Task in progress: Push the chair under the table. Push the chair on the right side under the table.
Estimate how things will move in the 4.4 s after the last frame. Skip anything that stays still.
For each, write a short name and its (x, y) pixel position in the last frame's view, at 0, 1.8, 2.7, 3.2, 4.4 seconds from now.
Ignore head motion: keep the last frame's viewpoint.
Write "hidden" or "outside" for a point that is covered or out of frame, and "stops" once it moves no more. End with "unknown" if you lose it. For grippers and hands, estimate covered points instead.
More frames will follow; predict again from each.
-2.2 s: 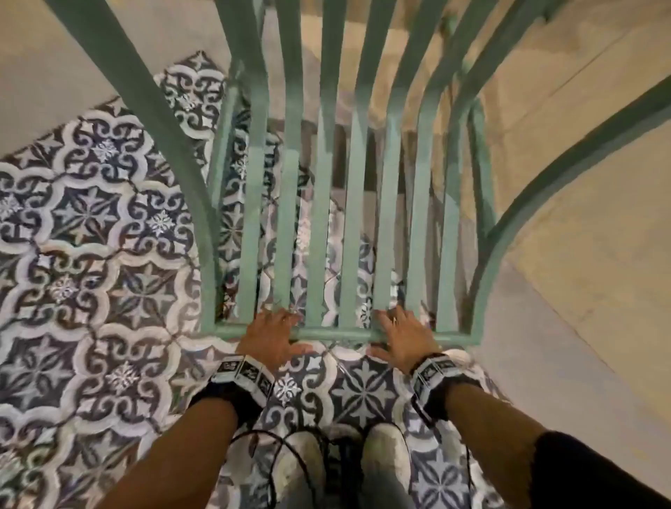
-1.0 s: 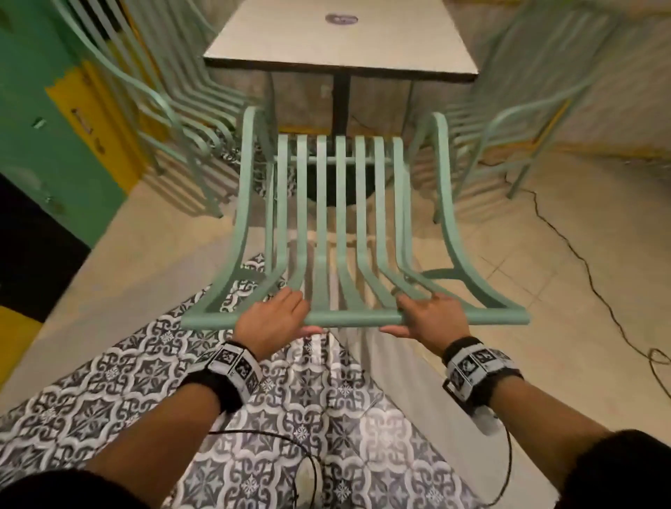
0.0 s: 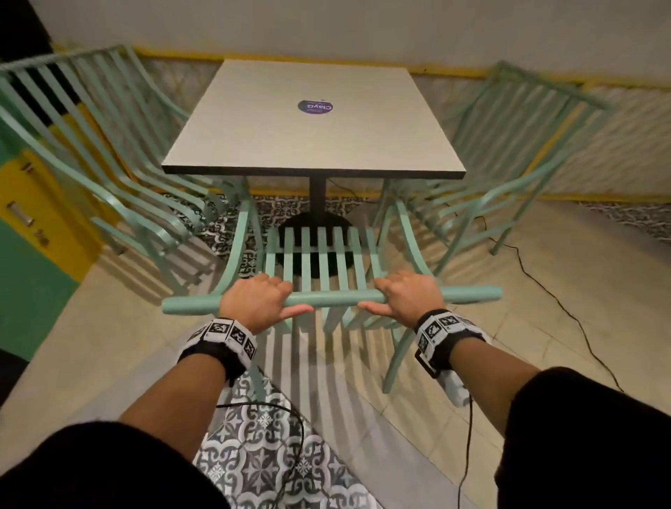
green slatted armchair: (323, 281) (291, 290) stops
green slatted armchair: (488, 173) (488, 173) (506, 150) (494, 137) (514, 138)

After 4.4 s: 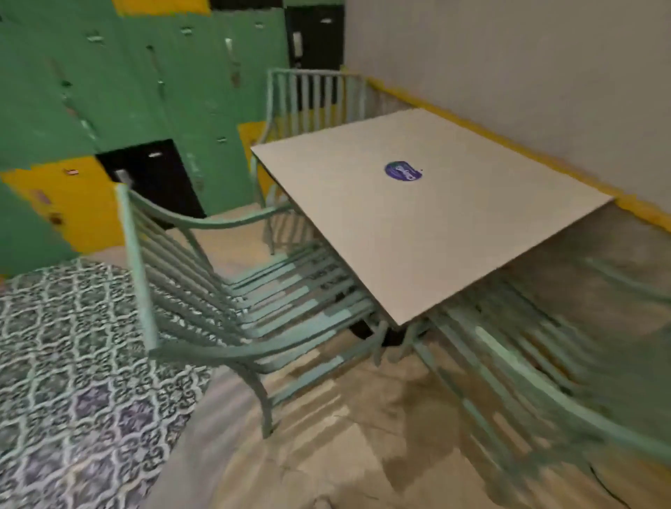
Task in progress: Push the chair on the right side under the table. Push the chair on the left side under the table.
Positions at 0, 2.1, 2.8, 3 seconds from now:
green slatted armchair: (309, 107) (309, 107) (284, 104) (290, 105)

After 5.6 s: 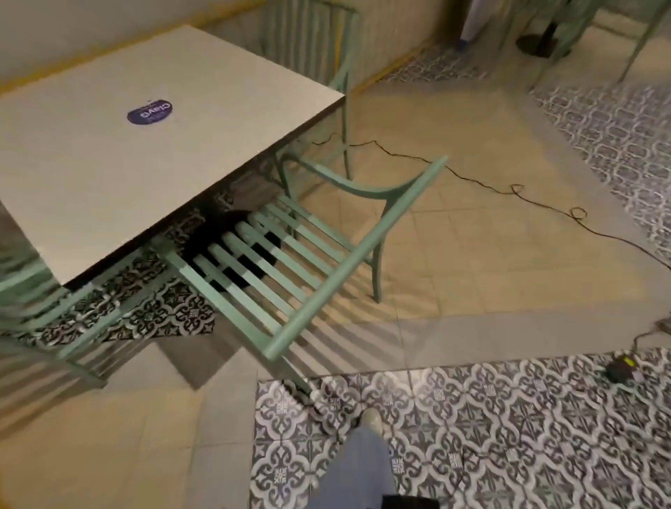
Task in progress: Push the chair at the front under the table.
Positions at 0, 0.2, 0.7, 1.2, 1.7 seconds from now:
green slatted armchair: (294, 268) (294, 268) (288, 276) (273, 261) (274, 259)

